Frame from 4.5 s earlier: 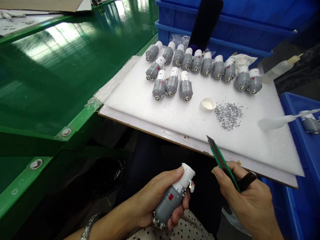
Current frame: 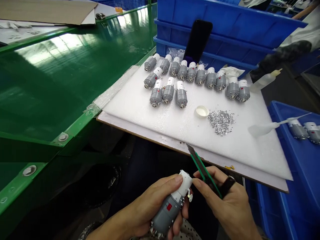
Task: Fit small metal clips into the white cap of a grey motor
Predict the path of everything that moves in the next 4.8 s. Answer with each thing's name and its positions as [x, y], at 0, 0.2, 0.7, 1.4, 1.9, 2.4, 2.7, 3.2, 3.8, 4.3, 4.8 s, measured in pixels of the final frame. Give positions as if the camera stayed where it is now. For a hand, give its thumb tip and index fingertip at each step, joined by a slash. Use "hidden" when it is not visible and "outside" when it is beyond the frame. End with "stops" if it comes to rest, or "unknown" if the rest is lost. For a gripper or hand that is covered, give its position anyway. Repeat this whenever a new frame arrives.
grey motor with white cap: [171, 204] [173, 204] [172, 187] [184, 168] [188, 157] [189, 152] [190, 149] [191, 149] [194, 147] [190, 148] [190, 149]
green utility knife: [205, 173] [201, 171] [263, 168] [267, 150] stops
black metal tweezers: [226, 186] [220, 187] [289, 191] outside [264, 146] [272, 158] [249, 152] [255, 156] [239, 157] [234, 159] [250, 157]
left hand: [183, 174]/[191, 193] [186, 176]/[192, 191] [180, 167]/[186, 189] [193, 147]/[197, 165] [208, 149]/[202, 154] [209, 140]/[205, 149] [211, 142]/[204, 147] [208, 134]/[207, 142] [213, 135]/[210, 143] [207, 134]/[205, 142] [194, 127]/[203, 142]
right hand: [193, 180]/[194, 182] [192, 176]/[193, 183] [258, 174]/[256, 176] outside/[292, 154] [248, 131]/[234, 132] [233, 146]/[235, 154] [224, 139]/[224, 138] [225, 142]/[225, 141] [222, 152]/[221, 147] [218, 152]/[215, 149] [224, 144]/[222, 153]

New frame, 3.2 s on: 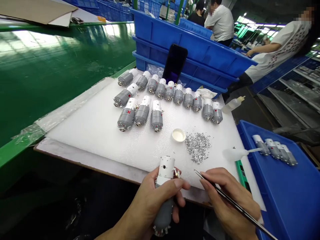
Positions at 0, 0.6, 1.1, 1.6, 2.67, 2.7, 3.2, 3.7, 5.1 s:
grey motor with white cap: [164, 195] [167, 195] [161, 199] [162, 198] [165, 190] [165, 190] [164, 183] [162, 180] [160, 177]
black metal tweezers: [234, 204] [217, 215] [211, 221] [229, 222] [212, 216] [211, 216] [208, 216] [204, 218] [212, 215]
left hand: [183, 175]/[183, 180] [188, 179]/[185, 188] [181, 178]/[181, 185] [167, 166]/[179, 181] [167, 177]/[172, 181] [167, 176]/[172, 180] [166, 177]/[168, 175] [172, 179]/[164, 172] [169, 178]/[163, 173]
right hand: [203, 180]/[203, 179] [199, 202]/[197, 199] [194, 205]/[189, 201] [200, 195]/[197, 210] [190, 189]/[187, 204] [190, 189]/[187, 204] [188, 190]/[185, 206] [187, 192]/[183, 210] [187, 185]/[185, 207]

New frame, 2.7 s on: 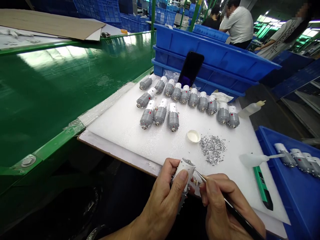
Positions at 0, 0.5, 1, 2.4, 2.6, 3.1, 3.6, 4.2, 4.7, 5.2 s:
grey motor with white cap: [183, 181] [182, 175] [179, 173] [177, 170] [177, 169] [177, 169] [171, 189] [172, 194] [175, 188] [177, 186]
black metal tweezers: [229, 206] [226, 205] [222, 207] [230, 205] [230, 204] [237, 204] [247, 201] [254, 205] [249, 205] [244, 203]
left hand: [185, 169]/[189, 174] [185, 169]/[185, 170] [189, 173]/[181, 166] [185, 172]/[180, 167] [185, 172]/[179, 167] [188, 168]/[178, 162] [176, 157]/[195, 176] [184, 176]/[193, 187] [179, 164]/[196, 181] [182, 166]/[193, 189]
right hand: [207, 181]/[204, 195] [206, 182]/[203, 196] [205, 184]/[201, 199] [205, 177]/[203, 197] [203, 177]/[201, 194] [205, 177]/[203, 190] [212, 177]/[207, 189] [217, 178]/[211, 187] [211, 177]/[207, 189] [209, 173]/[204, 187]

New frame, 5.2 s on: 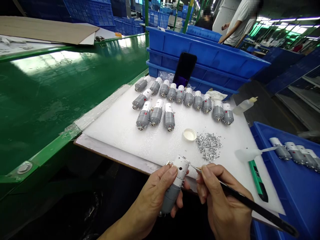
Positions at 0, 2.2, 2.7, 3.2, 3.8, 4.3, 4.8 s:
grey motor with white cap: [174, 184] outside outside outside outside outside outside
black metal tweezers: [237, 196] hidden outside outside outside outside outside
translucent glue bottle with long nozzle: [248, 155] hidden outside outside outside outside outside
left hand: [178, 164]/[189, 186] outside/[104, 235] outside outside outside outside outside

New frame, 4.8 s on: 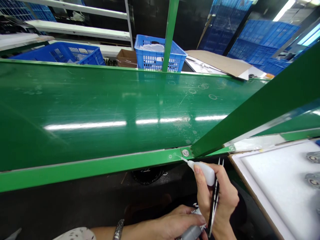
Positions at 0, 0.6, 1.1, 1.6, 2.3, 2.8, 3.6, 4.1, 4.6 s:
grey motor with white cap: [194, 226] [192, 212] hidden hidden outside outside outside outside outside
black metal tweezers: [215, 197] [278, 236] hidden hidden hidden hidden hidden hidden outside
translucent glue bottle with long nozzle: [202, 171] [235, 197] hidden hidden hidden hidden hidden hidden hidden
left hand: [206, 221]/[209, 229] [207, 212]/[202, 217] unknown
right hand: [197, 167]/[199, 169] [248, 203]/[236, 206] unknown

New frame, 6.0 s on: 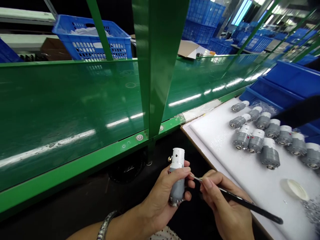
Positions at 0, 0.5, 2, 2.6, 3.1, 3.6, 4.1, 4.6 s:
grey motor with white cap: [177, 177] [142, 191] [145, 183] [208, 196] [222, 198] [233, 197] [232, 190] [234, 191]
black metal tweezers: [237, 199] [168, 163] [194, 184] outside outside outside outside outside
left hand: [189, 168]/[188, 163] [154, 184]/[154, 178] [146, 168]/[157, 174] [215, 179]/[221, 192] [228, 180]/[229, 198] [248, 196]/[231, 185] stops
right hand: [203, 180]/[203, 195] [140, 158]/[148, 171] [168, 166]/[174, 178] [250, 204]/[248, 219] [281, 216]/[275, 232] [278, 216]/[274, 232] [274, 211]/[269, 224] [273, 210]/[267, 225]

